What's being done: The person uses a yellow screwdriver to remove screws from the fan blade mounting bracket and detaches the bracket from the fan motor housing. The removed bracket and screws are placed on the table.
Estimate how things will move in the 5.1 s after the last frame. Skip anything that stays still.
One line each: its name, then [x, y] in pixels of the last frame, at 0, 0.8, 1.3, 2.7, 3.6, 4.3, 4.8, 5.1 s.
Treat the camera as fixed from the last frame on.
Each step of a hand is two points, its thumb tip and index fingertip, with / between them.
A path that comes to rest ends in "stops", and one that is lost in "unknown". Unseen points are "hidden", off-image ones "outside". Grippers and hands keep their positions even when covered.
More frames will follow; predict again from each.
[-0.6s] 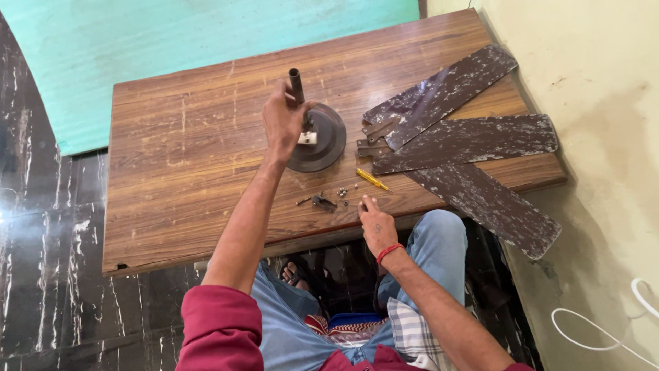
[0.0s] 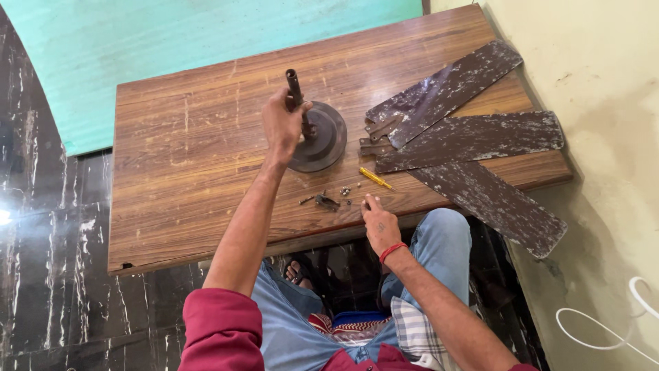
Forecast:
dark ceiling fan motor with downrod: [311, 130] [307, 130] [307, 129] [305, 128] [305, 133] [306, 137] [301, 139] [301, 141]
left hand: [309, 104]/[300, 97] [303, 106]/[287, 101] [301, 105]/[290, 98] [301, 104]/[286, 98] [302, 99]/[293, 92] [301, 101]/[293, 86] [293, 107]/[273, 95] [284, 112]/[274, 100]

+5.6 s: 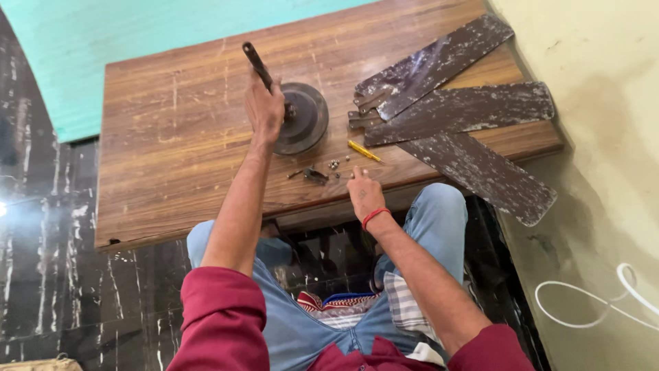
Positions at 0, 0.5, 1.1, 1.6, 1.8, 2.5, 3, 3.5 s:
left hand: [277, 79]/[263, 69] [293, 84]/[282, 77] [289, 86]/[287, 71] [290, 90]/[283, 77] [285, 94]/[282, 76] [296, 100]/[286, 73] [291, 96]/[287, 81] [288, 96]/[282, 74]
right hand: [357, 186]/[356, 186] [354, 192]/[352, 184] [343, 100]/[341, 92] [345, 103]/[344, 94] stops

